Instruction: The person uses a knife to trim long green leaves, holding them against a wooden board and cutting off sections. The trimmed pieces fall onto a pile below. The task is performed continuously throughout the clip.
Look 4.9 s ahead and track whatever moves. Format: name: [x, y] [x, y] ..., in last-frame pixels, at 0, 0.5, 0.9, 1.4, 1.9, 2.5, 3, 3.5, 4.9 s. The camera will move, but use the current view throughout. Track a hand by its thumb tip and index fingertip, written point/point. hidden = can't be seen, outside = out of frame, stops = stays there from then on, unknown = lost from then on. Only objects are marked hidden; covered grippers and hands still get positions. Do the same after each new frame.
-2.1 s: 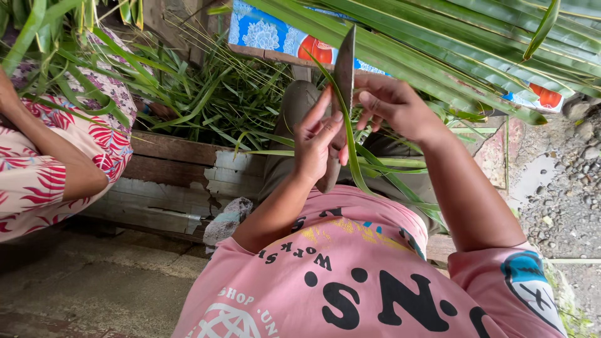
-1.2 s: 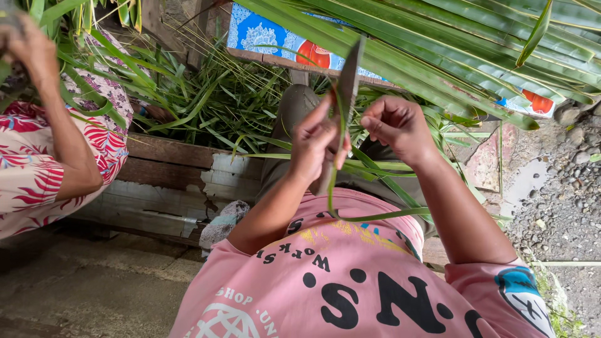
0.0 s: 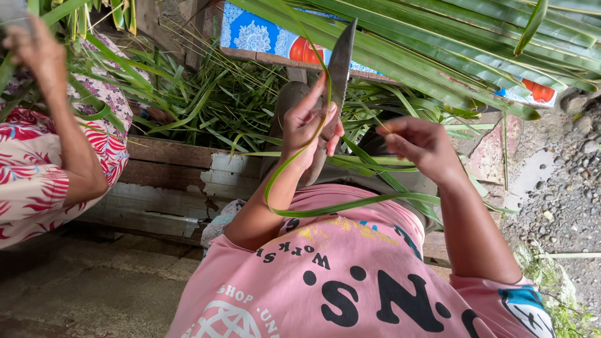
knife with brown handle: [334, 94] [335, 92] [325, 84] [378, 118] [278, 75] [272, 75] [347, 98] [291, 77] [385, 139]
long green palm leaflet: [329, 84] [329, 82] [319, 76] [380, 90] [332, 77] [297, 80] [338, 85] [318, 74] [386, 103]
left hand: [333, 108]/[327, 74] [333, 105]/[328, 72] [322, 99]/[316, 64] [370, 139]/[368, 87] [290, 86]/[255, 52] [269, 79]/[250, 50] [342, 114]/[337, 84] [294, 88]/[283, 58] [375, 153]/[382, 112]
right hand: [387, 139]/[381, 131] [368, 114]/[360, 118] [408, 114]/[401, 117] [390, 98]/[386, 113] [414, 129]/[407, 132] [414, 138]/[411, 138] [394, 135]/[388, 133] [417, 151]/[408, 151] [397, 131]/[390, 132]

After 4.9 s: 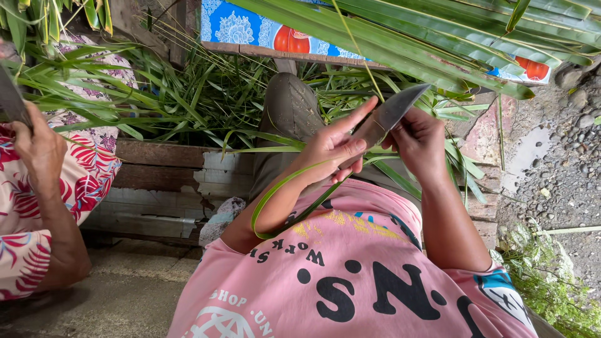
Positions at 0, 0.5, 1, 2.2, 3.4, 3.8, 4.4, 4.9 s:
knife with brown handle: [376, 128] [361, 118] [340, 105] [346, 103] [370, 124] [344, 105] [364, 123] [331, 97]
long green palm leaflet: [376, 89] [357, 87] [335, 76] [342, 73] [362, 97] [337, 82] [358, 97] [321, 74]
left hand: [365, 142]/[372, 99] [355, 132]/[359, 90] [337, 117]/[333, 76] [342, 117]/[335, 73] [365, 137]/[368, 97] [341, 120]/[338, 80] [360, 134]/[361, 93] [329, 113]/[320, 74]
right hand: [389, 118]/[381, 120] [383, 125]/[377, 124] [387, 139]/[378, 136] [391, 127]/[386, 124] [380, 110]/[377, 117] [381, 120]/[378, 118] [381, 112]/[374, 114] [388, 120]/[386, 116]

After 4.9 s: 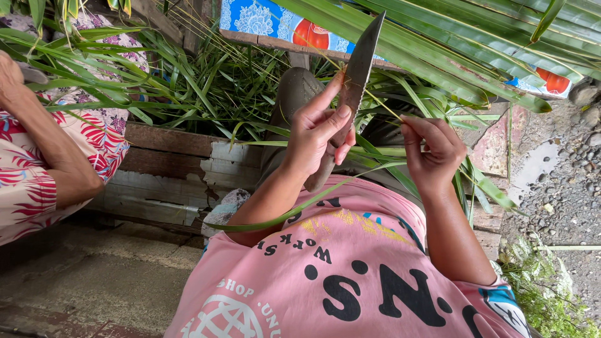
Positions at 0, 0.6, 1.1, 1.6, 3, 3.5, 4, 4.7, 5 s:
knife with brown handle: [351, 96] [352, 97] [329, 88] [392, 129] [392, 131] [401, 150] [355, 98] [377, 109] [376, 117]
long green palm leaflet: [343, 71] [343, 72] [356, 76] [388, 100] [418, 88] [484, 145] [389, 106] [344, 94] [344, 95]
left hand: [348, 112]/[343, 71] [350, 115]/[344, 73] [331, 108]/[308, 64] [386, 140]/[390, 96] [377, 151]/[381, 90] [387, 162]/[404, 152] [354, 110]/[364, 94] [372, 125]/[376, 96] [369, 131]/[375, 93]
right hand: [406, 123]/[404, 119] [395, 114]/[392, 112] [410, 118]/[405, 116] [420, 116]/[401, 118] outside [551, 132]/[561, 131] [536, 134]/[543, 133] [395, 119]/[397, 94] [384, 114]/[382, 117]

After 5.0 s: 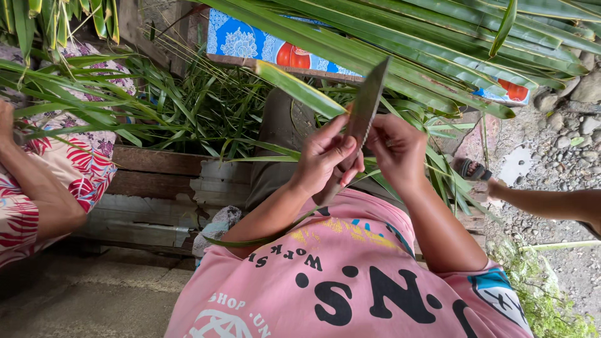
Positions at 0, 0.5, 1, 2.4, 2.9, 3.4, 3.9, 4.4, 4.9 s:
knife with brown handle: [359, 127] [366, 137] [345, 111] [357, 132] [375, 145] [370, 137] [363, 127] [347, 119] [327, 106]
long green palm leaflet: [329, 108] [356, 100] [354, 120] [384, 124] [370, 111] [363, 116] [378, 133] [370, 144] [393, 142]
left hand: [353, 141]/[357, 105] [358, 151]/[367, 111] [337, 127]/[343, 99] [352, 137]/[346, 94] [371, 155]/[375, 115] [366, 144]/[369, 117] [360, 139]/[366, 120] [347, 126]/[342, 91] [325, 113]/[322, 84]
right hand: [367, 124]/[365, 127] [374, 131]/[373, 144] [383, 155]/[381, 163] [395, 148]/[394, 137] [394, 136]/[386, 138] [392, 134]/[384, 139] [379, 139]/[379, 143] [381, 149]/[376, 145] [407, 154]/[401, 151]

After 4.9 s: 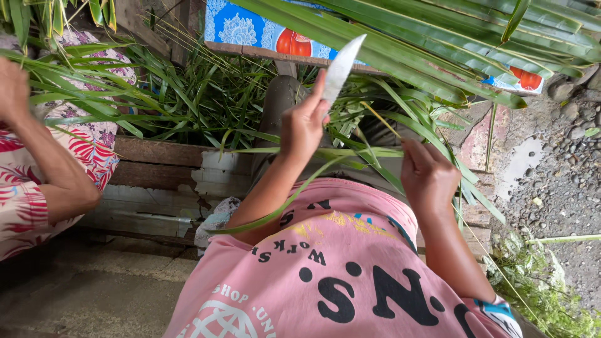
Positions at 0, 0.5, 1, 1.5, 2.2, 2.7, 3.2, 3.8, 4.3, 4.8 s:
knife with brown handle: [326, 96] [345, 110] [332, 110] [285, 83] [320, 101] [341, 128] [265, 109] [286, 123] [282, 122] [328, 126]
long green palm leaflet: [394, 133] [367, 124] [361, 121] [376, 121] [367, 128] [366, 122] [337, 127] [268, 111] hidden hidden
left hand: [323, 103]/[320, 73] [342, 119]/[343, 85] [332, 113]/[334, 89] [287, 88]/[283, 62] [319, 105]/[318, 79] [337, 129]/[334, 96] [263, 103]/[236, 90] [288, 131]/[282, 107] [285, 129]/[278, 103] [331, 125]/[333, 105]
right hand: [409, 146]/[403, 143] [380, 140]/[378, 135] [380, 138]/[375, 136] [403, 149]/[397, 146] [388, 148]/[385, 146] [379, 140]/[375, 136] [391, 168]/[385, 164] [294, 133]/[290, 128] [244, 84]/[239, 65] [420, 71]/[419, 69]

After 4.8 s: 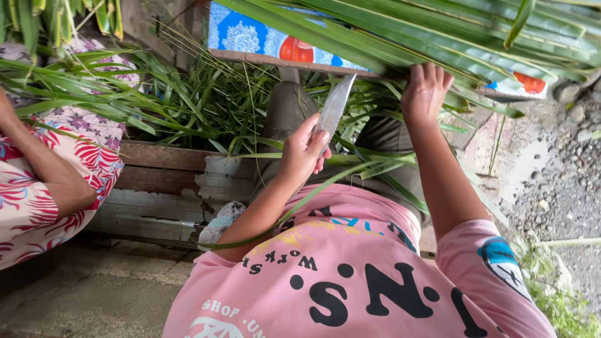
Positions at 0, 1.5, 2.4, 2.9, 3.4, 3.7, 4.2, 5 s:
knife with brown handle: [322, 134] [364, 142] [366, 128] [369, 124] [352, 107] [373, 118] [369, 119] [366, 116]
long green palm leaflet: [404, 64] [363, 90] [359, 86] [361, 87] [346, 86] [365, 89] [362, 93] [358, 92]
left hand: [325, 134]/[327, 113] [353, 153]/[366, 122] [356, 140]/[363, 110] [363, 136]/[363, 106] [349, 119]/[346, 90] [371, 131]/[369, 101] [364, 128]/[361, 100] [363, 130]/[357, 98]
right hand: [414, 76]/[413, 75] [375, 137]/[373, 135] [368, 119]/[366, 128] [372, 118]/[367, 122] [387, 128]/[383, 133] [378, 114]/[373, 119] [380, 123]/[377, 129] [370, 105]/[369, 114]

